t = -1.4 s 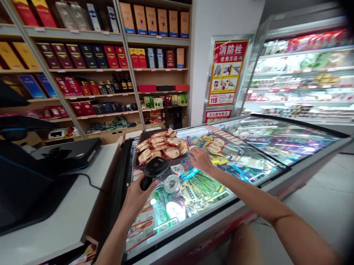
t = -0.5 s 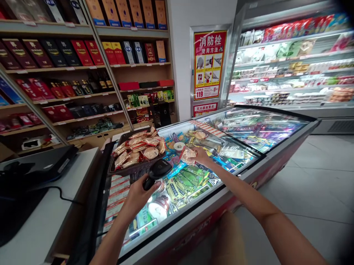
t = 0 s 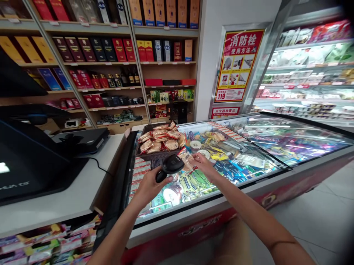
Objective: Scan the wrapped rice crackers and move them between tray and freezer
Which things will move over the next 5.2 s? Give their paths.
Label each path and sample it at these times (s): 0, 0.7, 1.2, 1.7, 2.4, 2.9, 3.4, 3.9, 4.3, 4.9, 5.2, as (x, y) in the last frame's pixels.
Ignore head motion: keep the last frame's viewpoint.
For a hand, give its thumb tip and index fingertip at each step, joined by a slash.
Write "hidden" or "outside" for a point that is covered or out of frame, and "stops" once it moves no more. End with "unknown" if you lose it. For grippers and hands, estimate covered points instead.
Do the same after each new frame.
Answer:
black handheld barcode scanner: (171, 166) (167, 170) (163, 165) (135, 154) (158, 146) (181, 146) (180, 152) (177, 167) (181, 174) (166, 176) (161, 175)
wrapped rice cracker: (186, 161) (181, 162) (174, 155) (150, 122) hidden hidden hidden hidden hidden hidden hidden
wrapped rice cracker: (218, 137) (218, 137) (218, 137) (218, 137) hidden hidden (208, 148) (194, 160) (194, 162) (181, 136) (171, 127)
left hand: (172, 177)/(167, 175) (167, 182)/(164, 176) (164, 175)/(163, 175) (137, 160)/(136, 165) (161, 153)/(157, 156) (184, 152)/(179, 154) (183, 160)/(178, 162) (179, 179)/(173, 176) (182, 188)/(174, 185) (167, 187)/(162, 181) (161, 185)/(157, 181)
right hand: (188, 159)/(191, 159) (181, 162)/(184, 160) (176, 158)/(180, 157) (155, 120)/(154, 119) (197, 121)/(197, 120) unknown

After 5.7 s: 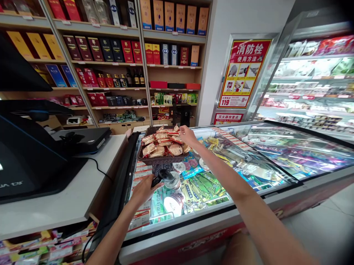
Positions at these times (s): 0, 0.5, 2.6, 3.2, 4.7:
black smartphone: hidden hidden outside (139, 230) outside
left hand: (162, 183)/(157, 180) (166, 172)/(158, 159) outside outside/(129, 264) outside
right hand: (179, 135)/(178, 130) (187, 166)/(189, 154) (129, 228)/(120, 224) (156, 213)/(148, 208) (165, 209)/(161, 205)

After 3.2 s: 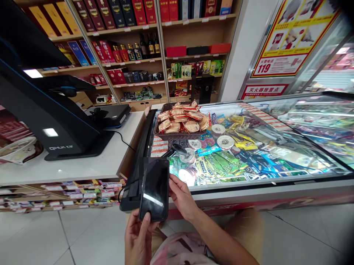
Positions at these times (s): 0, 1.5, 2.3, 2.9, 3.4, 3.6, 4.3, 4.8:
black handheld barcode scanner: (175, 149) (175, 149) (175, 149) (174, 148) (174, 128) (176, 98) (182, 107) (189, 109)
black smartphone: (154, 189) (98, 208) (100, 183) hidden hidden hidden hidden hidden
wrapped rice cracker: hidden hidden hidden (191, 112) (196, 109) (205, 102) (216, 108) (217, 104)
left hand: (151, 213)/(147, 210) (94, 217)/(86, 226) (122, 175)/(122, 173) (170, 160)/(166, 150) (173, 137)/(172, 134) (176, 112)/(173, 110) (184, 115)/(180, 115) (191, 119)/(187, 118)
right hand: (168, 179)/(161, 174) (177, 177)/(173, 174) (188, 159)/(186, 158) (192, 118)/(193, 111) (201, 108)/(199, 107) (210, 99)/(210, 99) (223, 99)/(224, 97) (224, 98)/(227, 98)

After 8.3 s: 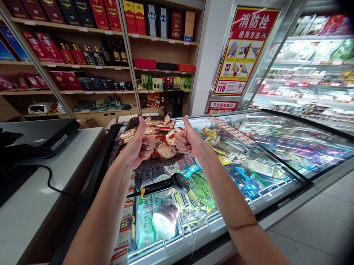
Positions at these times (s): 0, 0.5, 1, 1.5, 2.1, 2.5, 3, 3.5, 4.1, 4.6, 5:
black handheld barcode scanner: (174, 183) (175, 182) (176, 182) (175, 175) (157, 127) (147, 121) (155, 130) (156, 130) (147, 126) (146, 131) (152, 129)
wrapped rice cracker: (172, 137) (173, 137) (171, 134) (180, 123) (191, 121) (189, 114) (187, 130) (193, 128) (212, 139) (213, 135) hidden
wrapped rice cracker: hidden hidden hidden hidden (181, 135) (181, 135) (181, 135) (181, 135) (181, 135) (181, 126) (191, 123)
left hand: (144, 117)/(143, 143) (174, 188)/(164, 173) (168, 190)/(173, 178) (164, 183)/(170, 171) (163, 137)/(157, 137) (153, 130)/(152, 135) (160, 142)/(152, 149) (162, 142)/(154, 148) (153, 136)/(147, 142) (150, 139)/(140, 147) (156, 140)/(150, 147)
right hand: (184, 115)/(186, 139) (172, 128)/(180, 130) (174, 137)/(177, 126) (184, 121)/(186, 121) (195, 117)/(196, 118) (195, 121)/(195, 116) (193, 129)/(190, 132) (197, 129)/(195, 129) (215, 136)/(216, 131) (183, 132)/(186, 132) (196, 118)/(195, 121)

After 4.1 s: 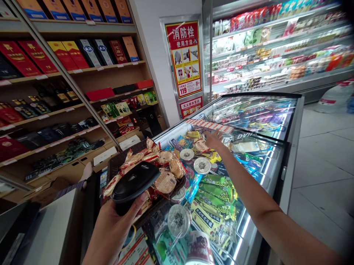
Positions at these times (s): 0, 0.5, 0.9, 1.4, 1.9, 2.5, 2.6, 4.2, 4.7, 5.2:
black handheld barcode scanner: (136, 185) (136, 184) (144, 183) (143, 182) (140, 182) (137, 182) (136, 183) hidden hidden (117, 188)
wrapped rice cracker: (176, 167) (172, 157) (181, 152) (185, 146) (201, 146) stops
wrapped rice cracker: (165, 182) (165, 182) (165, 182) (165, 182) (165, 182) (164, 180) (164, 171) (200, 148) (204, 168) (204, 168)
wrapped rice cracker: hidden hidden hidden hidden hidden hidden hidden (151, 160) (151, 162) (158, 159)
left hand: (149, 191)/(143, 196) (145, 189)/(137, 203) (154, 193)/(149, 201) (153, 191)/(146, 199) unknown
right hand: (203, 141)/(202, 135) (175, 156)/(177, 155) (182, 139)/(182, 141) (187, 137)/(188, 137) (204, 139)/(210, 131) (164, 187)/(163, 168) (168, 171)/(167, 157) (203, 143)/(202, 137) (155, 178)/(154, 174) (163, 160)/(166, 160)

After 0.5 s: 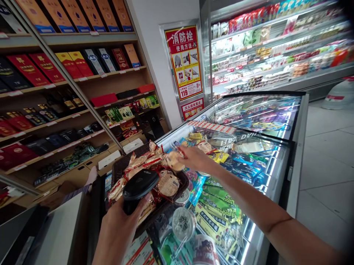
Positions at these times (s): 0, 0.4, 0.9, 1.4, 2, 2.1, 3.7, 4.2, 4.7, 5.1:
black handheld barcode scanner: (140, 187) (147, 186) (146, 185) (143, 185) (140, 185) (139, 186) hidden hidden (121, 191) (126, 190)
wrapped rice cracker: (174, 160) (183, 155) (187, 149) (204, 147) stops
wrapped rice cracker: (168, 183) (168, 183) (168, 183) (168, 183) (167, 183) (167, 173) (202, 150) (205, 170) stops
wrapped rice cracker: hidden hidden hidden hidden hidden hidden (154, 163) (154, 165) (161, 162) (166, 156)
left hand: (148, 192)/(141, 206) (157, 195)/(152, 204) (156, 194)/(149, 202) unknown
right hand: (177, 159)/(179, 157) (183, 142)/(183, 143) (189, 139)/(190, 139) (206, 141)/(212, 133) (168, 190)/(166, 171) (171, 173)/(169, 160) (205, 144)/(204, 139) (158, 181)/(157, 177) (165, 163)/(169, 163) (172, 155)/(169, 152)

